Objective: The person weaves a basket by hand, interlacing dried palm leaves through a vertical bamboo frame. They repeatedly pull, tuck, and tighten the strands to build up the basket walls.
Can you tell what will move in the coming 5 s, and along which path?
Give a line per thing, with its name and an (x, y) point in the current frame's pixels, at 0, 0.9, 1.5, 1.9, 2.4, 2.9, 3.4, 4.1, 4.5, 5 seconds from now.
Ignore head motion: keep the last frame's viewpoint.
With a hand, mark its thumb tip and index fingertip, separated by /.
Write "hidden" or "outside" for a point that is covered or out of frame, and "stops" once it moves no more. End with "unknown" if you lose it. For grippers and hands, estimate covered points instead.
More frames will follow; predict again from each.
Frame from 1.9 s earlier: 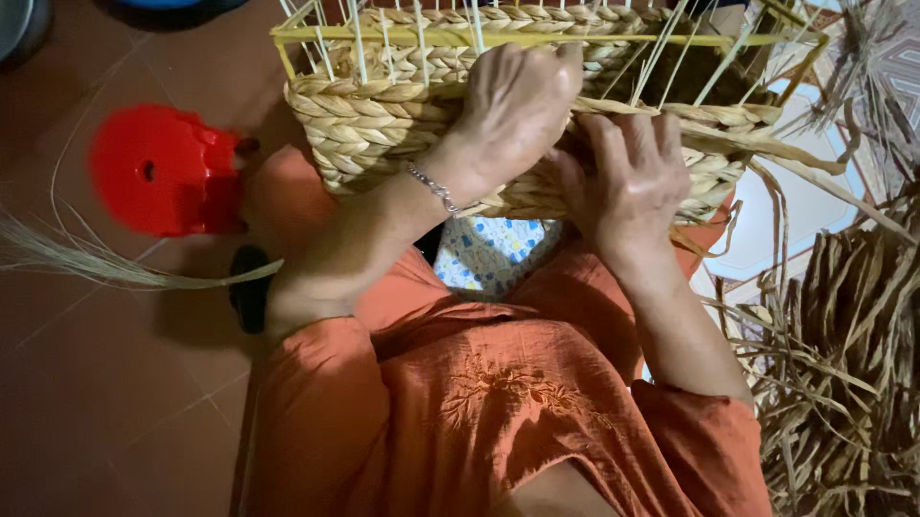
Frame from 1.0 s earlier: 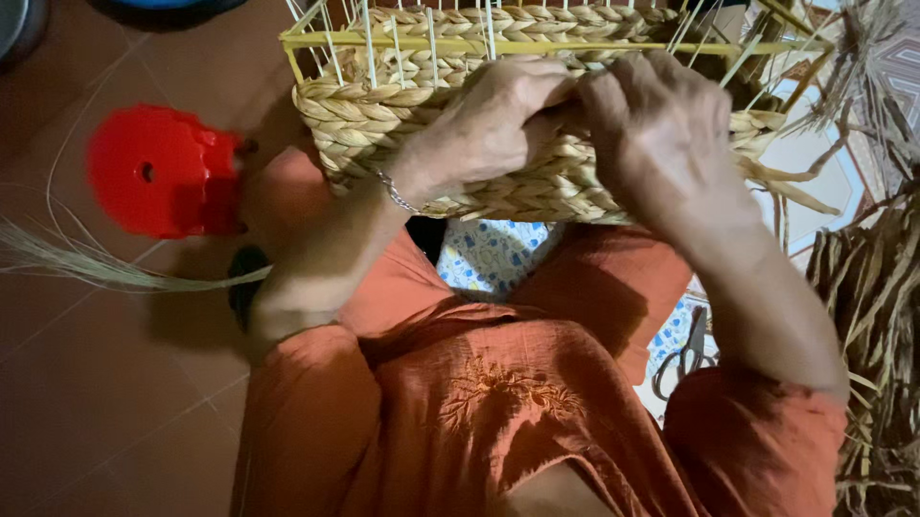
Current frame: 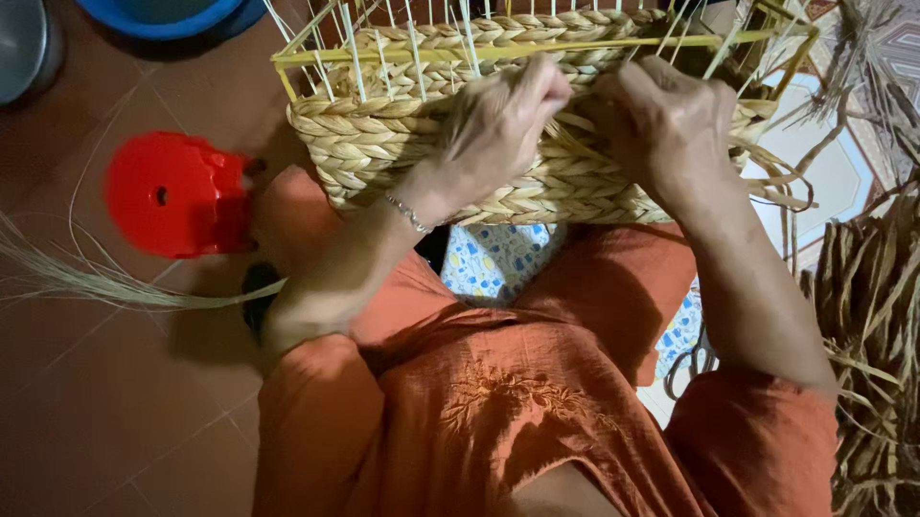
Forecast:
woven basket with yellow frame: (532, 115) (526, 110) (533, 103) (512, 107) (508, 112) (503, 105) (508, 110) (512, 113) (522, 113) (509, 108)
dried palm leaf strand: hidden (794, 154) (839, 158) (772, 165) (616, 182) (577, 154) (568, 139) hidden hidden hidden
left hand: (551, 87)/(551, 88) (512, 68)/(517, 63) (515, 68)/(516, 64) (510, 81)/(513, 35) (524, 166)/(532, 117) (549, 152)/(550, 128) (527, 115)/(525, 114) (544, 91)/(550, 73) (555, 84)/(576, 58) (574, 85)/(578, 77)
right hand: (604, 92)/(615, 92) (814, 188)/(814, 184) (842, 184)/(846, 178) unknown

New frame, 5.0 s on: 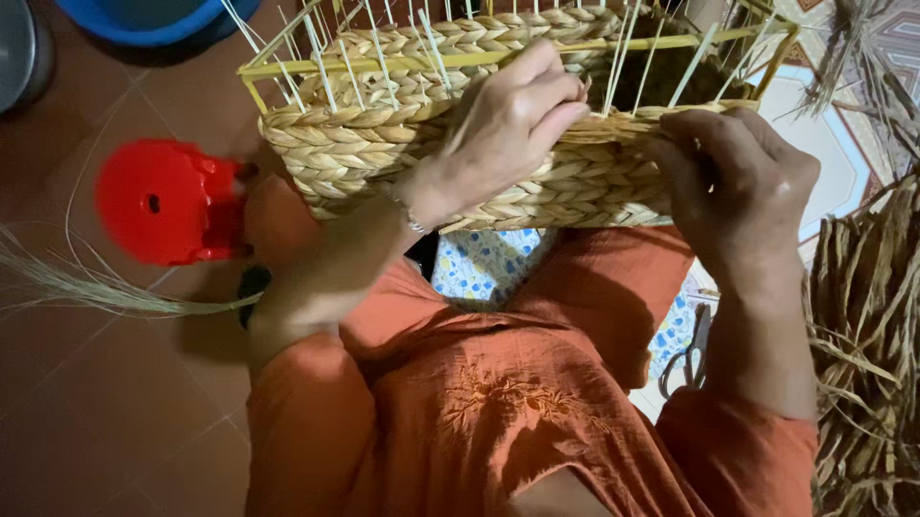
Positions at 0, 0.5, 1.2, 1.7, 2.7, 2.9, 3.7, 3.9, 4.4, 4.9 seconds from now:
left hand: (574, 95)/(578, 87) (593, 121)/(586, 101) (578, 73)/(573, 54) (559, 75)/(577, 51) (572, 123)/(607, 113) (573, 118)/(615, 87) (591, 75)/(597, 34) (589, 70)/(605, 17) (597, 93)/(628, 75) (621, 114)/(637, 73)
right hand: (653, 134)/(666, 132) (649, 91)/(685, 85) (695, 152)/(707, 154) unknown

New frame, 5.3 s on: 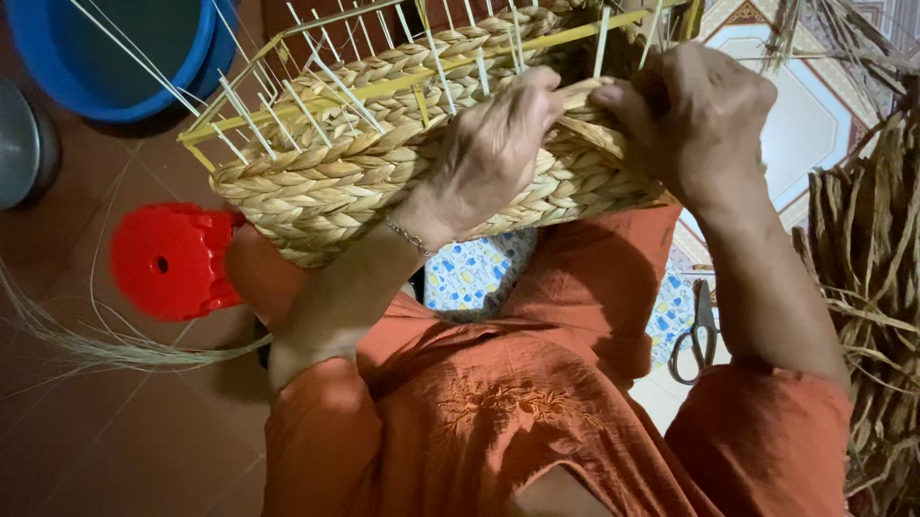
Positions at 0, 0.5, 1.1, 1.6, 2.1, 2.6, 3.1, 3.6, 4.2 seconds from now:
left hand: (551, 100)/(545, 105) (536, 72)/(557, 46) (580, 126)/(592, 95) (564, 108)/(558, 118) (571, 64)/(599, 1) (591, 79)/(626, 49) (623, 90)/(641, 60) (624, 87)/(630, 74) (618, 67)/(657, 28)
right hand: (610, 92)/(660, 95) (613, 156)/(644, 136) (663, 75)/(661, 76) (617, 78)/(674, 74) (723, 97)/(766, 85) (687, 139)/(699, 126) (732, 45)/(734, 26) (672, 68)/(711, 59) (667, 154)/(695, 121)

